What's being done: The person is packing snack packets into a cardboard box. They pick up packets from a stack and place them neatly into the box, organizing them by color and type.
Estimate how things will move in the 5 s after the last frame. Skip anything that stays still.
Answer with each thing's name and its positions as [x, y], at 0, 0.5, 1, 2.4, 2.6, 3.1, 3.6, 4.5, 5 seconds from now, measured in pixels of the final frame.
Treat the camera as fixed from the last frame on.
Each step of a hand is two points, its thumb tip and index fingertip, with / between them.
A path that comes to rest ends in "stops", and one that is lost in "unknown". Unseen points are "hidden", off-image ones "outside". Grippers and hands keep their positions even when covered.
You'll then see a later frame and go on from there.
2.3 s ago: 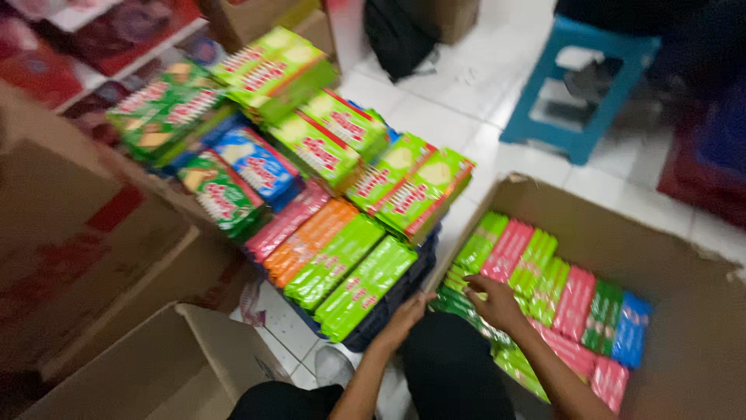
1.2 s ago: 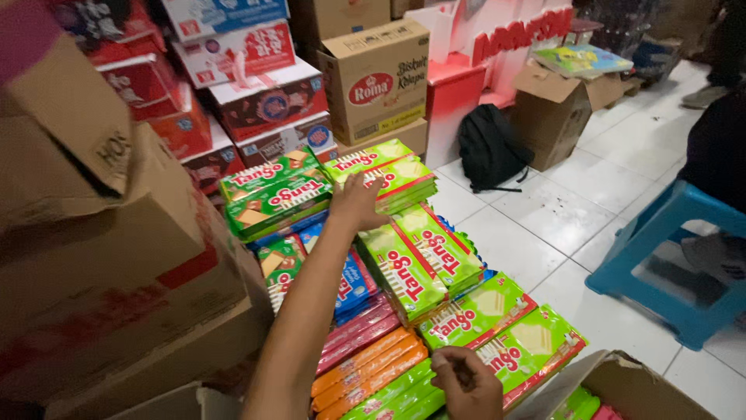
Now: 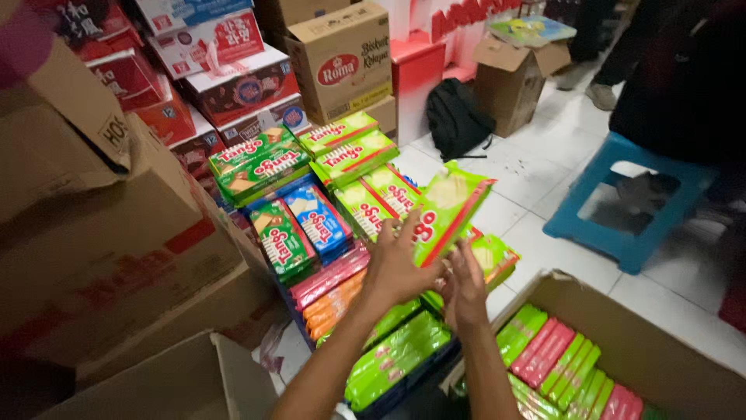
lime green Tango wafer packet: [449, 215] [568, 348] [508, 416] [489, 411] [486, 408] hidden hidden hidden hidden
lime green Tango wafer packet: [357, 154] [357, 154] [357, 154] [357, 154] [357, 154] [357, 154] [357, 154] [369, 161] [426, 206]
left hand: [440, 266]/[418, 211] [494, 395]/[498, 355] [478, 415]/[467, 407] [481, 419]/[472, 411] [482, 416]/[471, 405] [488, 406]/[484, 393] [368, 251]/[369, 245] [363, 182]/[378, 164] [402, 226]/[399, 195]
right hand: [454, 256]/[452, 239] [562, 359]/[566, 335] outside/[512, 414] outside/[469, 406] outside/[468, 405] [490, 404]/[482, 385] [448, 274]/[451, 266] [414, 282]/[414, 284] [455, 269]/[455, 253]

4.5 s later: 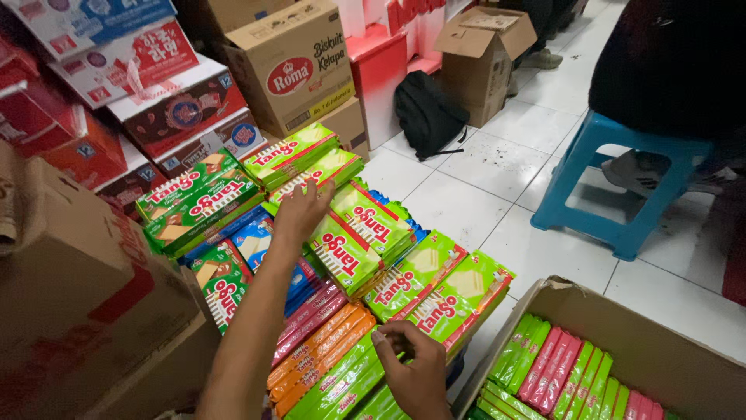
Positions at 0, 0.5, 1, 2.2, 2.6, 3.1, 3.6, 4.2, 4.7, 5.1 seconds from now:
lime green Tango wafer packet: [317, 178] [375, 249] [597, 389] outside outside outside hidden hidden hidden hidden
left hand: [313, 203]/[329, 181] [348, 277]/[340, 236] outside/[516, 390] outside outside outside outside [319, 408]/[322, 397] [305, 238]/[301, 221] [322, 202]/[312, 177]
right hand: [377, 334]/[378, 335] [423, 320]/[423, 291] [603, 413]/[622, 355] outside outside outside outside [406, 369]/[405, 358] [387, 333]/[389, 324] [410, 318]/[413, 312]

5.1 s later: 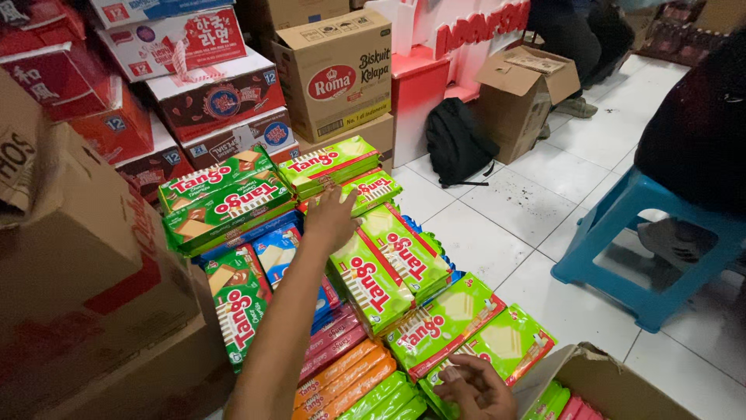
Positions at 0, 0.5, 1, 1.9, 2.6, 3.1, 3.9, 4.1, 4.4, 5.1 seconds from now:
lime green Tango wafer packet: [359, 194] [365, 206] [435, 311] outside outside outside outside hidden hidden hidden
left hand: [362, 220]/[355, 191] [366, 232]/[353, 197] [423, 332]/[425, 296] outside outside outside outside outside outside [301, 407]/[307, 396]
right hand: [447, 367]/[449, 360] [431, 368]/[433, 359] [472, 395]/[515, 355] outside outside outside outside outside outside [430, 397]/[427, 410]

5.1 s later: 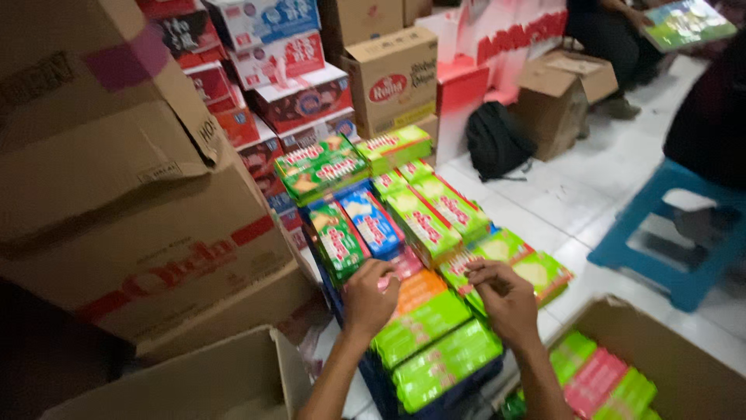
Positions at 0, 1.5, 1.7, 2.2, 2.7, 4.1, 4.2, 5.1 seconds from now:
dark green Tango wafer packet: [326, 174] [409, 209] [524, 280] outside outside outside outside hidden
left hand: [392, 278]/[395, 272] [393, 239]/[382, 215] [499, 314]/[491, 282] outside outside outside outside [485, 351]/[479, 353]
right hand: [475, 279]/[472, 284] [432, 280]/[445, 249] [509, 310]/[533, 273] outside outside outside outside [531, 342]/[528, 344]

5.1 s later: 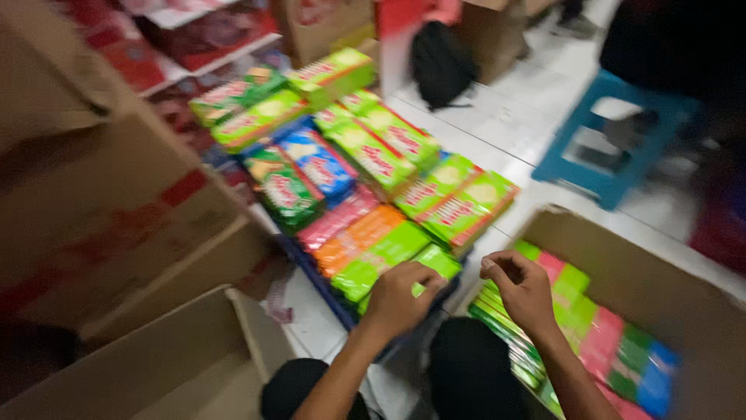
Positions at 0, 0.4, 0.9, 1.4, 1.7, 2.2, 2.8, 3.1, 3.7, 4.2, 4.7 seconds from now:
lime green Tango wafer packet: [259, 119] [259, 119] [261, 114] [273, 118] [290, 143] [524, 243] [623, 370] [586, 374] [554, 376] stops
left hand: [444, 281]/[438, 283] [281, 180]/[279, 172] [267, 138]/[259, 117] [255, 147]/[254, 125] [274, 177]/[265, 145] [520, 314]/[513, 260] [524, 413]/[527, 414] [522, 407]/[522, 412] [516, 409]/[515, 417] [523, 404]/[521, 416] [521, 402]/[519, 411]
right hand: [486, 264]/[483, 266] [361, 200]/[361, 200] [357, 219]/[359, 218] [353, 223]/[355, 225] [356, 218]/[358, 205] [496, 261]/[542, 219] [613, 371]/[629, 355] [572, 371]/[603, 359] [550, 342]/[567, 357] [549, 346]/[570, 360] [545, 358]/[557, 337]

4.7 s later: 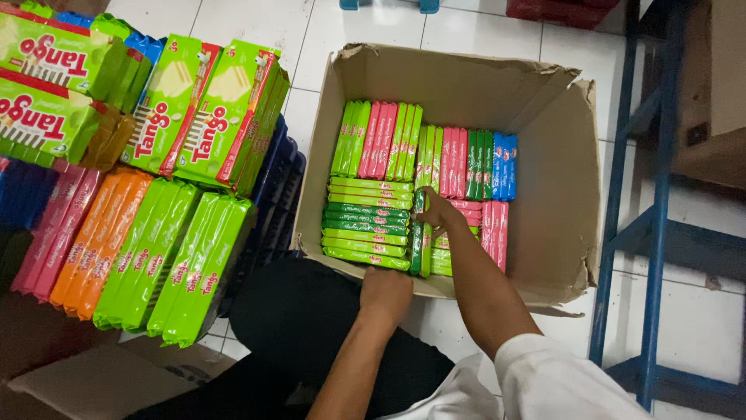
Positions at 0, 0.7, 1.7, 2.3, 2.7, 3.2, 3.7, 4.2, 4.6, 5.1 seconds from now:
blue Tango wafer packet: outside outside outside outside outside outside [190, 230] [456, 186] [447, 222] [429, 237]
left hand: [396, 287]/[398, 294] [394, 290]/[400, 292] outside outside outside outside [220, 340]/[144, 274] [409, 308]/[411, 279] [402, 295]/[402, 301] [401, 297]/[401, 306]
right hand: [413, 220]/[418, 192] [410, 213]/[425, 182] outside [24, 246]/[17, 229] [17, 248]/[13, 233] outside [199, 249]/[205, 204] [460, 186]/[467, 176] [442, 222]/[456, 209] [414, 224]/[434, 223]

